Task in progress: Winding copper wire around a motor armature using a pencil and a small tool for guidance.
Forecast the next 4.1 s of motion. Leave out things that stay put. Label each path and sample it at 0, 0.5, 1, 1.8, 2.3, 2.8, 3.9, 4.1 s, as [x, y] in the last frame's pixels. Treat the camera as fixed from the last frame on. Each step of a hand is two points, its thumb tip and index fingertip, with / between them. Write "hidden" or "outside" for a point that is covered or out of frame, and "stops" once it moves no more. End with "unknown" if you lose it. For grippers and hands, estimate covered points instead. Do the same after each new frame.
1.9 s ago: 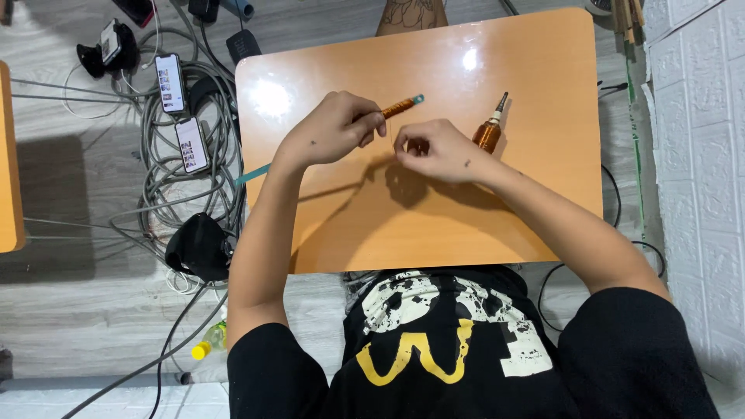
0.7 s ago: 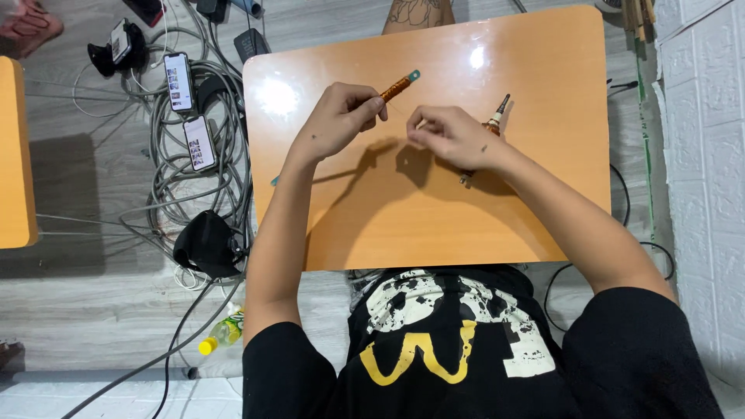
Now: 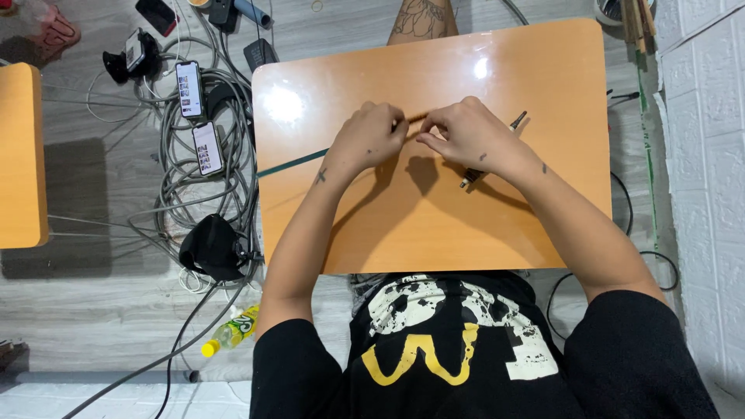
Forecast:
teal blade wound with copper wire: [349, 142] [366, 116] [369, 131] [371, 141] [359, 138] [370, 142] [362, 147] [365, 147]
left hand: [401, 124]/[397, 143] [413, 119]/[408, 122] [419, 136]/[423, 118] [426, 163]/[415, 157] [412, 124]/[410, 112] [423, 164]/[419, 155] [411, 126]/[410, 114] [420, 131]/[409, 126]
right hand: [426, 142]/[428, 139] [434, 123]/[428, 118] [431, 130]/[429, 126] [436, 125]/[436, 125] [432, 133]/[430, 131] [437, 134]/[435, 136] [428, 134]/[424, 131] [431, 134]/[434, 133]

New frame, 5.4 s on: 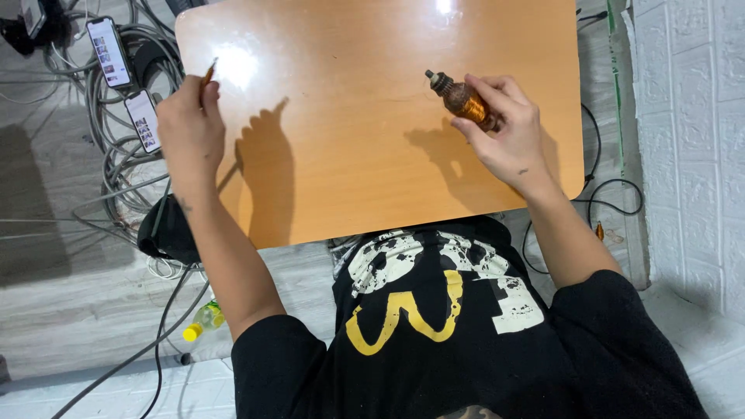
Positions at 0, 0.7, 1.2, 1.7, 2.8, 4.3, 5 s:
teal blade wound with copper wire: [200, 116] [54, 134] [20, 151] outside outside [269, 83] [245, 46]
copper motor armature: [468, 105] [486, 78] [534, 26] [473, 22] hidden [421, 69] [421, 69]
left hand: [210, 86]/[209, 96] [45, 107]/[64, 108] outside/[6, 190] outside outside [333, 73]/[333, 98] [296, 2]/outside
right hand: [454, 119]/[466, 78] [478, 95]/[493, 51] [526, 41]/[546, 19] [470, 40]/[488, 17] outside outside [348, 44]/[344, 43]

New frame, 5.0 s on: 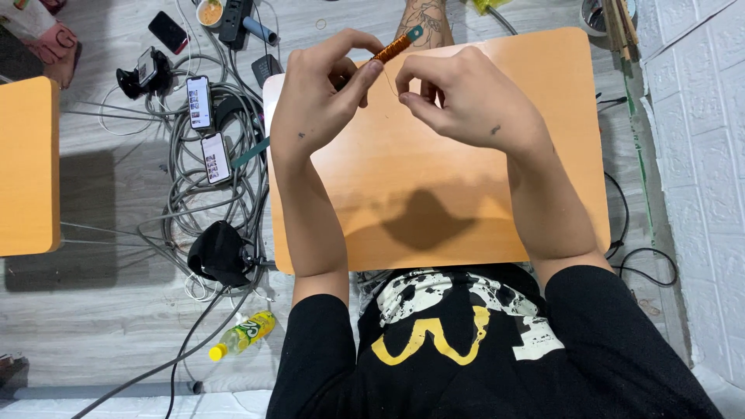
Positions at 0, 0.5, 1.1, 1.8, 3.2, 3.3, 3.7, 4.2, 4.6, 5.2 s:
teal blade wound with copper wire: [338, 91] [352, 122] [339, 96] [334, 106] [337, 139] [326, 134] [345, 101] [318, 117] [349, 122] [332, 91]
left hand: [379, 64]/[385, 56] [403, 130]/[381, 113] [361, 74]/[358, 73] [365, 79]/[367, 83] [396, 148]/[387, 143] [396, 126]/[387, 125] [374, 74]/[367, 95] [367, 87]/[341, 103] [386, 122]/[386, 139] [365, 40]/[375, 50]
right hand: [409, 96]/[406, 96] [409, 64]/[418, 69] [413, 101]/[410, 99] [414, 123]/[408, 124] [411, 101]/[420, 106] [418, 104]/[422, 109] [411, 91]/[411, 91] [411, 95]/[413, 96] [408, 80]/[411, 82] [422, 69]/[413, 63]

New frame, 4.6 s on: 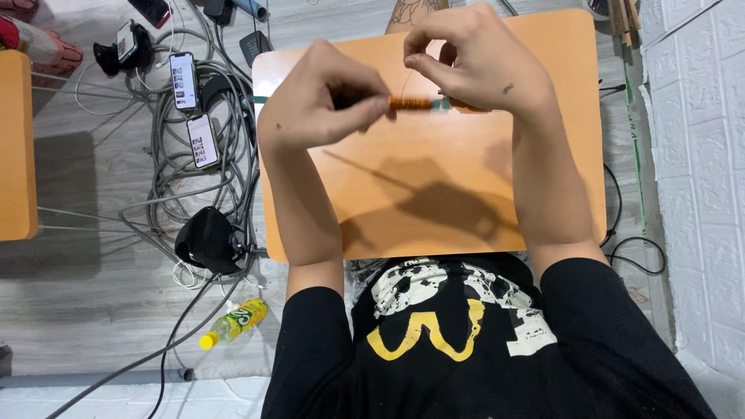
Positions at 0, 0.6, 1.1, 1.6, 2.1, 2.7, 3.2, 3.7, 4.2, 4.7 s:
teal blade wound with copper wire: [349, 102] [330, 68] [358, 111] [350, 64] [333, 102] [387, 43] [390, 35] [385, 28] [390, 36] [388, 28]
left hand: [390, 103]/[389, 121] [367, 11]/[377, 24] [411, 122]/[409, 134] [393, 27]/[385, 40] [418, 85]/[404, 109] outside/[418, 23] outside/[427, 3] outside outside/[419, 2] outside/[416, 2]
right hand: [412, 58]/[415, 60] [427, 46]/[419, 39] [408, 53]/[414, 56] [424, 52]/[421, 59] [417, 76]/[420, 82] [431, 25]/[428, 25] outside/[454, 2] outside outside outside

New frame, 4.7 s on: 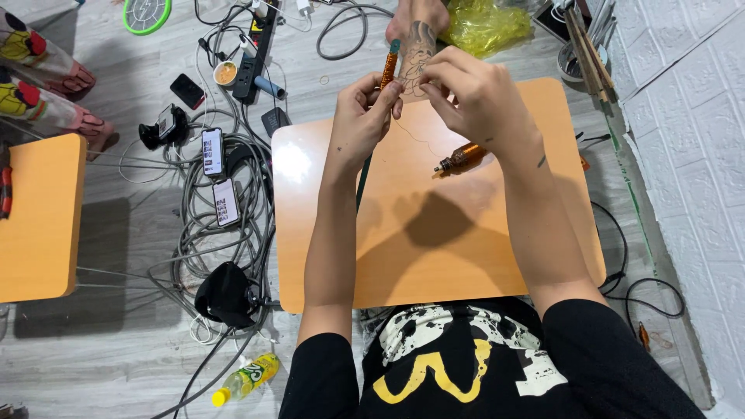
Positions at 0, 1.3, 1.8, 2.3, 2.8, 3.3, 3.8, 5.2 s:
teal blade wound with copper wire: [378, 116] [381, 121] [379, 115] [382, 125] [383, 118] [361, 110] [318, 118] [341, 208]
left hand: [399, 82]/[399, 98] [407, 97]/[404, 112] [404, 96]/[403, 108] [408, 104]/[405, 119] [410, 100]/[411, 107] [380, 89]/[383, 103] [336, 91]/[343, 93] [388, 208]/[390, 213]
right hand: [426, 81]/[428, 77] [416, 90]/[426, 92] [426, 100]/[415, 95] [423, 102]/[414, 100] [425, 102]/[430, 111] [404, 105]/[403, 114] [384, 117]/[395, 135] [402, 189]/[404, 188]

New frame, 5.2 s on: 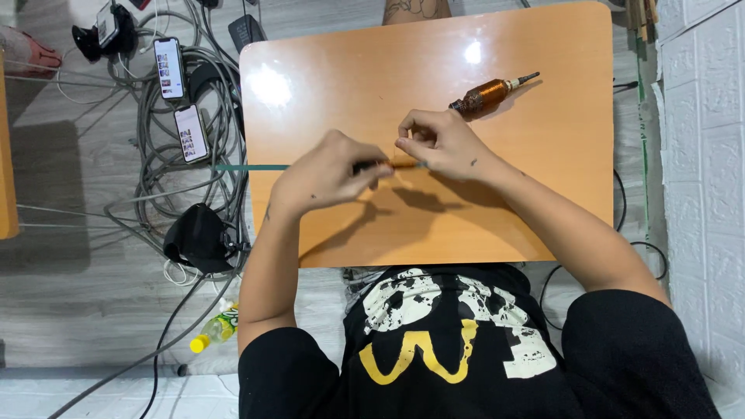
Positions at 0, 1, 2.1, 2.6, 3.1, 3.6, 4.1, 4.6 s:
teal blade wound with copper wire: [326, 166] [326, 164] [334, 178] [331, 145] [331, 149] [341, 155] [362, 136] [345, 154]
left hand: [385, 170]/[386, 175] [385, 146]/[386, 152] [396, 186]/[382, 200] [379, 118]/[381, 134] [383, 122]/[384, 135] [411, 167]/[378, 179] [416, 124]/[402, 137] [410, 177]/[412, 187]
right hand: [402, 143]/[404, 143] [402, 170]/[404, 166] [406, 146]/[404, 144] [407, 150]/[403, 149] [411, 151]/[415, 151] [419, 134]/[427, 133] [422, 126]/[423, 121] [427, 118]/[427, 122]

